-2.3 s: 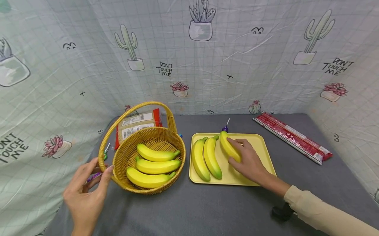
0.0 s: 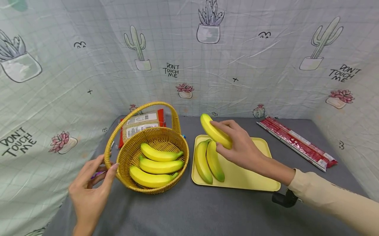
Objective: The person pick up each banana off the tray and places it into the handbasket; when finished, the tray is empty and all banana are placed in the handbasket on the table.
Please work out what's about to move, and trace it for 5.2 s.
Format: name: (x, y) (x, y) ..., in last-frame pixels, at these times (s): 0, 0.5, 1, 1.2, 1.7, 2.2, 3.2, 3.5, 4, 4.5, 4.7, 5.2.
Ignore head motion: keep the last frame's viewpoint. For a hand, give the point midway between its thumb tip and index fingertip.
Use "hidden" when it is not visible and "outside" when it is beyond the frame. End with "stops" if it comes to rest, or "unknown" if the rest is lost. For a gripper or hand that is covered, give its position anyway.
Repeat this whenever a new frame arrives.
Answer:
yellow banana: (215, 132) (200, 135) (181, 140) (176, 143) (162, 147) (152, 159) (155, 172) stops
right hand: (213, 133) (199, 137) (180, 143) (174, 145) (162, 150) (150, 162) (162, 153) (167, 147) (183, 141) (196, 143) (199, 143) (205, 147)

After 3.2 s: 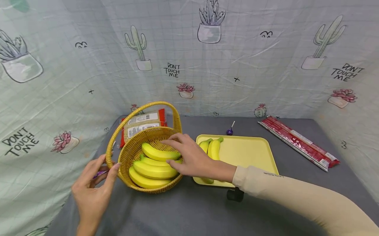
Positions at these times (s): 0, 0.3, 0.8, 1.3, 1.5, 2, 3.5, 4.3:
right hand: (163, 152) (168, 146) (184, 141) (197, 143) (200, 143) (206, 147) (217, 152) (220, 152)

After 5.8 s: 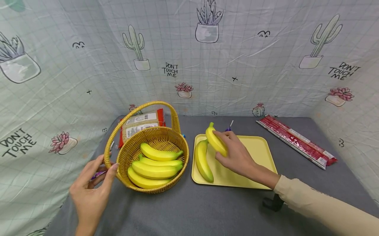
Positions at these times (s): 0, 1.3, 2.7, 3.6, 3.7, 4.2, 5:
yellow banana: (216, 141) (185, 141) (153, 150) (158, 141) (161, 144) stops
right hand: (215, 142) (185, 143) (151, 151) (163, 149) (167, 148) (182, 147) (194, 149)

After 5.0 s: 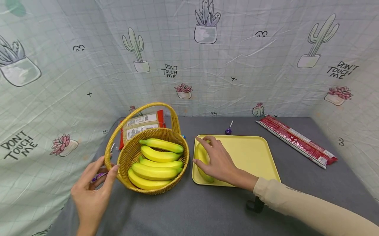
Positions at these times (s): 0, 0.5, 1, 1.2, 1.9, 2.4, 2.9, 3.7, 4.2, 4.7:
yellow banana: (201, 158) (202, 158) (202, 154) (204, 154) (205, 153) (208, 151) (211, 146) (199, 141) (187, 143) (173, 145)
right hand: (194, 149) (197, 153) (202, 155) (205, 154) (204, 155) (208, 152) (210, 147) (198, 144) (187, 147) (174, 149)

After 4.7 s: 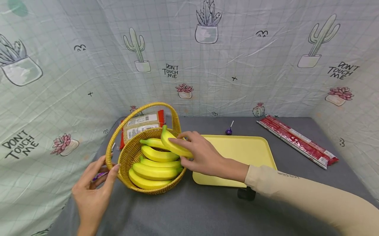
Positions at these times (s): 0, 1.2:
yellow banana: (174, 145) (155, 155)
right hand: (174, 149) (151, 154)

